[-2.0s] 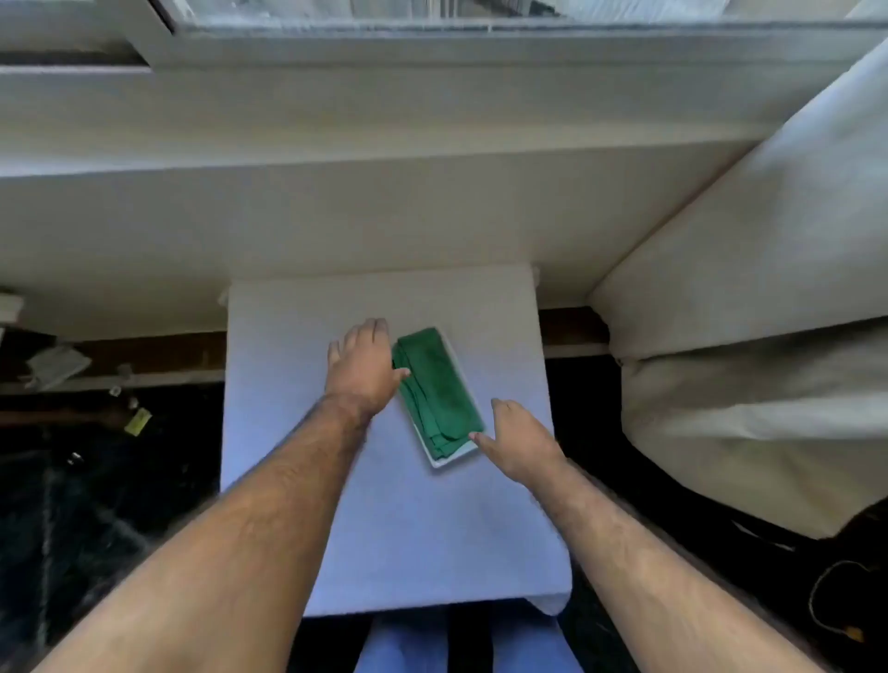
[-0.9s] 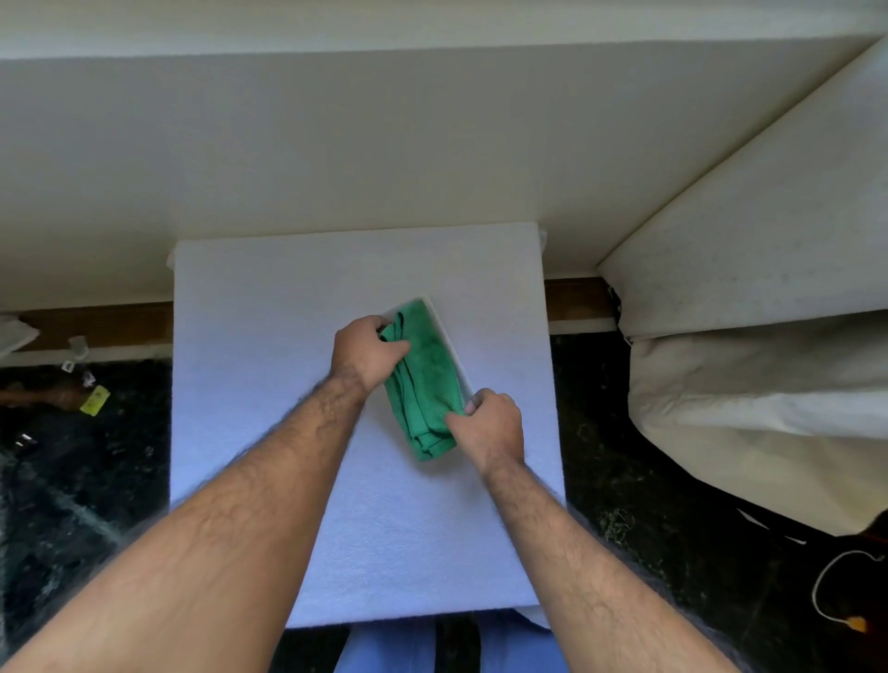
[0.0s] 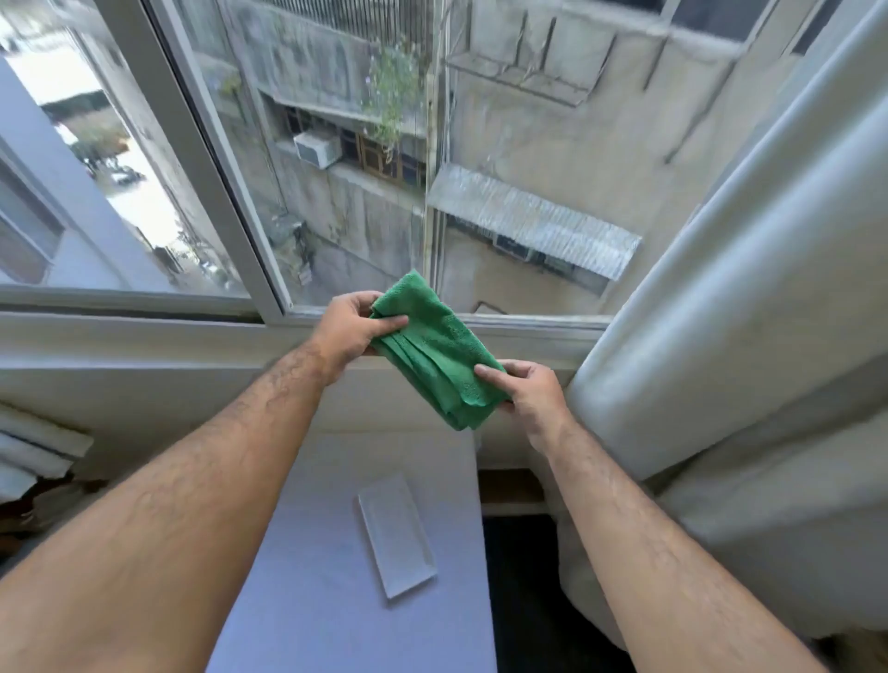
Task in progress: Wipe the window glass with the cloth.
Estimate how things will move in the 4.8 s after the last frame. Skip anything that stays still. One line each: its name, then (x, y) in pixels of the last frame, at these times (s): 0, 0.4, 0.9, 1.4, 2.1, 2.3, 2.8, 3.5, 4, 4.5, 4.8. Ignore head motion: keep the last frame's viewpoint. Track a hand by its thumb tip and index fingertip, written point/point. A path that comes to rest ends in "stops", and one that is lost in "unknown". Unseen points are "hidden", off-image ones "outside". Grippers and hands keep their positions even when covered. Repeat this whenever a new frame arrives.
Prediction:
folded green cloth: (437, 351) (452, 164) outside outside outside outside outside outside hidden outside hidden
left hand: (406, 327)/(405, 312) (390, 118)/(381, 94) unknown
right hand: (475, 375)/(476, 371) (530, 199)/(522, 205) outside unknown

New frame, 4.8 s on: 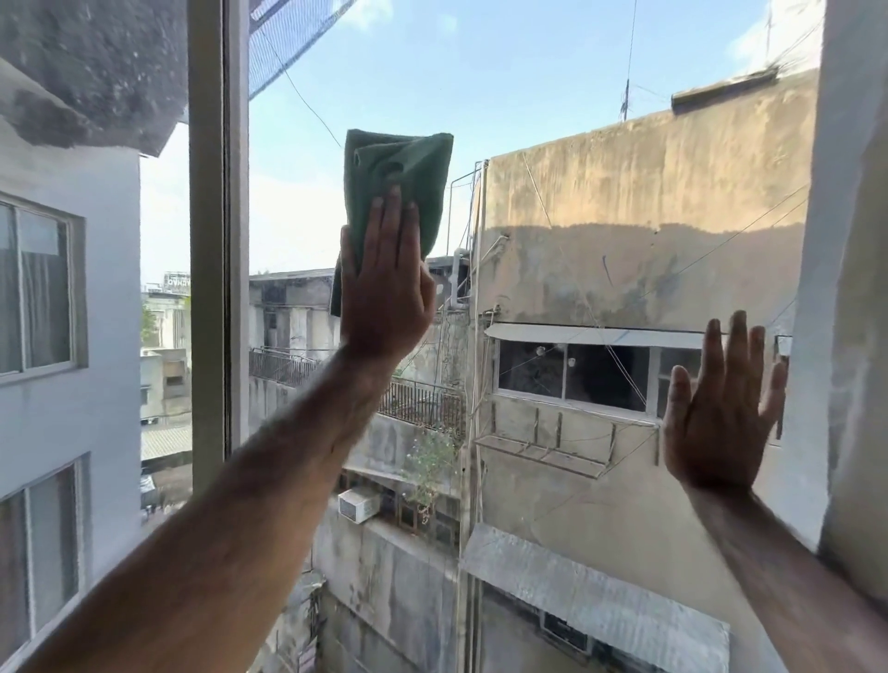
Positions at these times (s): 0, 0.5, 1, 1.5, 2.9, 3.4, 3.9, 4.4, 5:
folded green cloth: (390, 218) (387, 291) (368, 367) (378, 288) (417, 255) (452, 237) (498, 462) (533, 256) (635, 288)
left hand: (412, 264)/(401, 209) (400, 333)/(398, 279) (387, 413)/(380, 354) (400, 332)/(390, 276) (447, 291)/(422, 242) (484, 275)/(467, 221) (520, 512)/(519, 454) (572, 297)/(549, 244) (657, 335)/(664, 274)

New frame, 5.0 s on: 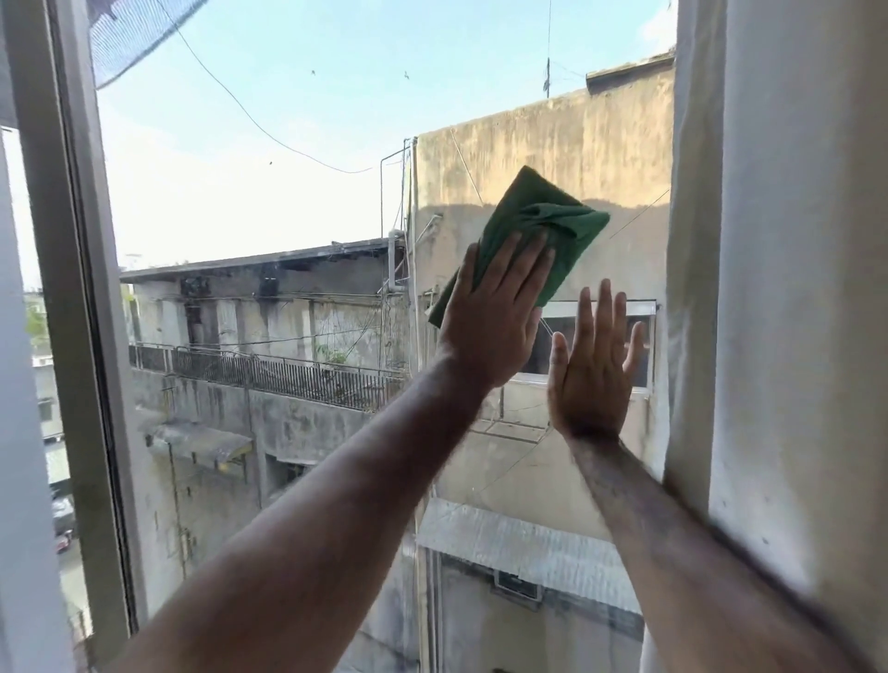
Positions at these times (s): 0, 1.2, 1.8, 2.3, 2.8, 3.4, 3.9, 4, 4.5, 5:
folded green cloth: (516, 262) (474, 465) (471, 239) (251, 341) (364, 456) (428, 379) (207, 334) (223, 273) (337, 399) (308, 281)
left hand: (537, 305)/(540, 248) (500, 508)/(492, 452) (509, 276)/(488, 223) (306, 359)/(260, 317) (394, 490)/(379, 438) (467, 420)/(443, 364) (277, 349)/(215, 320) (297, 277)/(236, 259) (366, 432)/(349, 383) (362, 307)/(318, 264)

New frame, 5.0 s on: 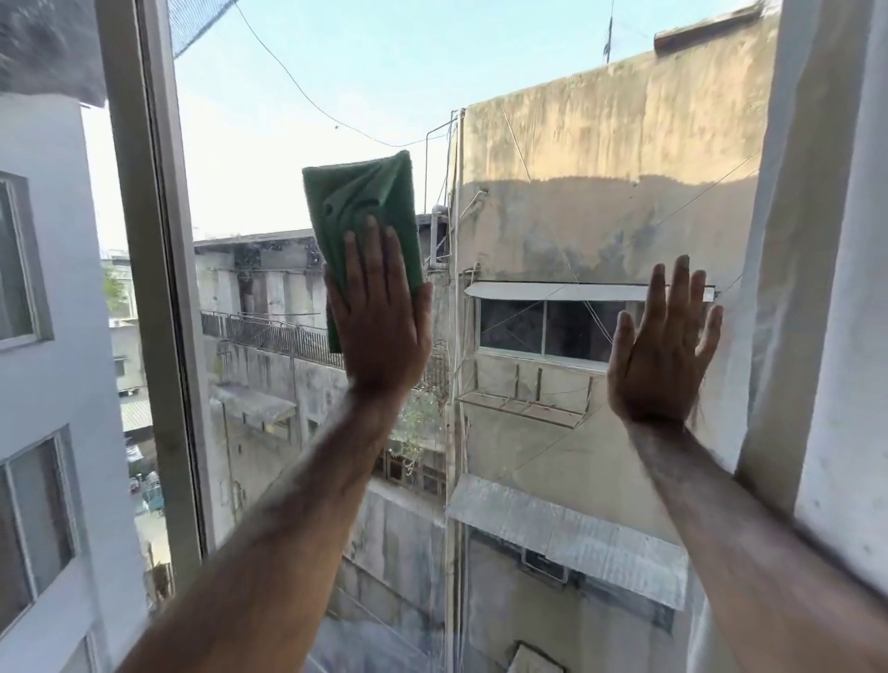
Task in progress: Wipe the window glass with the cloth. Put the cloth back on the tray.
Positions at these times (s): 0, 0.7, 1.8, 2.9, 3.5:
folded green cloth: (368, 250) (389, 357) (365, 377) outside outside
left hand: (419, 279)/(378, 233) (400, 312)/(376, 292) (343, 313)/(311, 318) outside outside
right hand: (636, 311)/(677, 263) (634, 313)/(675, 265) (388, 424)/(407, 417) outside outside

